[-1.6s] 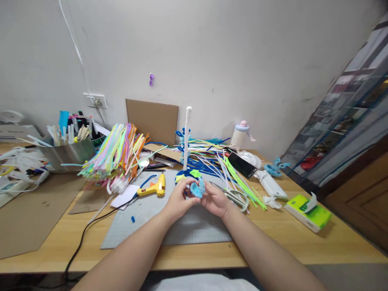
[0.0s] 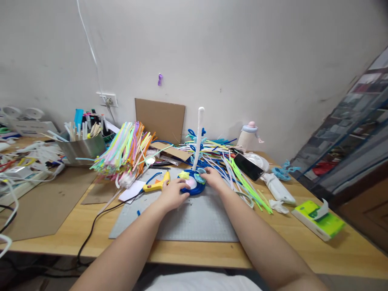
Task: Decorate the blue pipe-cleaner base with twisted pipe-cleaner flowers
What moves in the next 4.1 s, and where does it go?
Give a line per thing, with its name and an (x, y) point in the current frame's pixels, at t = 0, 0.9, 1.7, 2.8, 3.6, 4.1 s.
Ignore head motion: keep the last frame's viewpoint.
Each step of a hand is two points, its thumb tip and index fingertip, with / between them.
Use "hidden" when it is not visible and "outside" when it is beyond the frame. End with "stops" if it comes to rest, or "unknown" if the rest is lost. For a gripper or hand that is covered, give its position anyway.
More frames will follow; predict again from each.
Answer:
light blue pipe-cleaner shell ornament: (199, 178) (197, 177) (190, 179) stops
left hand: (188, 194)/(191, 189) (196, 203)/(195, 185) (189, 197)/(192, 184) stops
right hand: (200, 175)/(200, 173) (200, 177)/(197, 168) (194, 180)/(187, 177) (194, 179)/(192, 173) (193, 180)/(192, 173) (191, 178)/(192, 178)

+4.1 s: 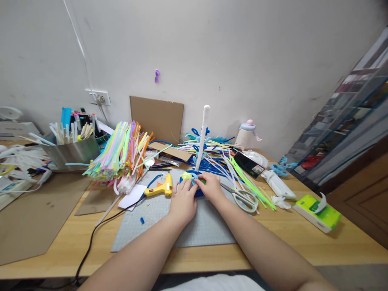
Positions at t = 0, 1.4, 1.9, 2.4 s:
left hand: (194, 198)/(200, 185) (186, 196)/(185, 176) (201, 201)/(203, 185) (199, 199)/(203, 184)
right hand: (195, 179)/(196, 178) (210, 185)/(208, 174) (202, 181)/(197, 175) (198, 170)/(196, 171)

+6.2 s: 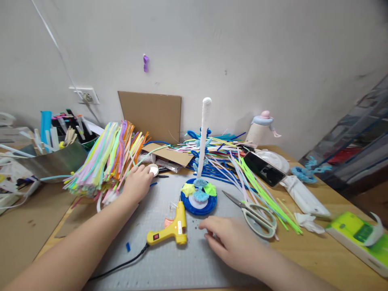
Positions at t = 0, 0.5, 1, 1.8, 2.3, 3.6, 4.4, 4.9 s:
yellow hot glue gun: (173, 228) (173, 228) (176, 242) (241, 248) (237, 236) (270, 182) (235, 209) (235, 211)
small round white dish: (153, 170) (160, 191) (152, 188) (177, 227) (179, 226) (179, 226) hidden hidden
left hand: (151, 177)/(151, 180) (157, 198)/(159, 199) (145, 194)/(151, 195) (171, 239)/(176, 235) (171, 227)/(174, 227) (199, 199)/(198, 202) (198, 204)/(194, 203) (197, 202)/(196, 200)
right hand: (210, 236)/(200, 232) (192, 248)/(181, 232) (183, 252)/(173, 246) (251, 279)/(243, 269) (243, 248)/(245, 248) (257, 188)/(254, 179) (231, 214)/(224, 220) unknown

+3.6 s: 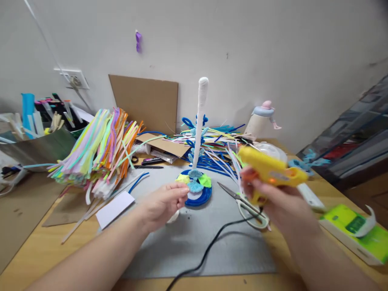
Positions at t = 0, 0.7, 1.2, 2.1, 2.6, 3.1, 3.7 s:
yellow hot glue gun: (267, 171) (227, 199) (227, 201) (227, 205) (228, 207) (231, 210) (228, 207)
left hand: (191, 189)/(189, 192) (189, 195)/(185, 193) (189, 192)/(188, 190) (188, 191)/(185, 196) (189, 197)/(188, 200) stops
right hand: (252, 178)/(249, 168) (223, 205)/(216, 211) unknown

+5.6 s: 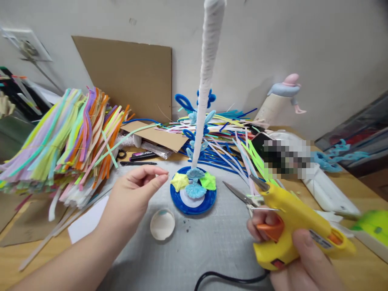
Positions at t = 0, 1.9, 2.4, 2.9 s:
yellow hot glue gun: hidden (284, 233) (287, 232) (265, 223)
left hand: (171, 178)/(170, 177) (203, 197)/(201, 195) (202, 198)/(200, 197) (162, 217)/(163, 226)

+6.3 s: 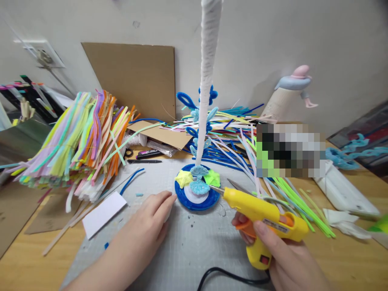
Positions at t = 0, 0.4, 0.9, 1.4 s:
yellow hot glue gun: (265, 220) (264, 220) (241, 212) (231, 222)
small round white dish: (165, 210) (163, 203) (155, 197) (155, 197)
left hand: (161, 219)/(178, 198) (160, 210)/(170, 189) (192, 236)/(193, 225) (203, 243)/(204, 238)
right hand: (253, 223)/(240, 220) (251, 225)/(238, 220) (236, 208)/(227, 204) (227, 215)/(215, 215)

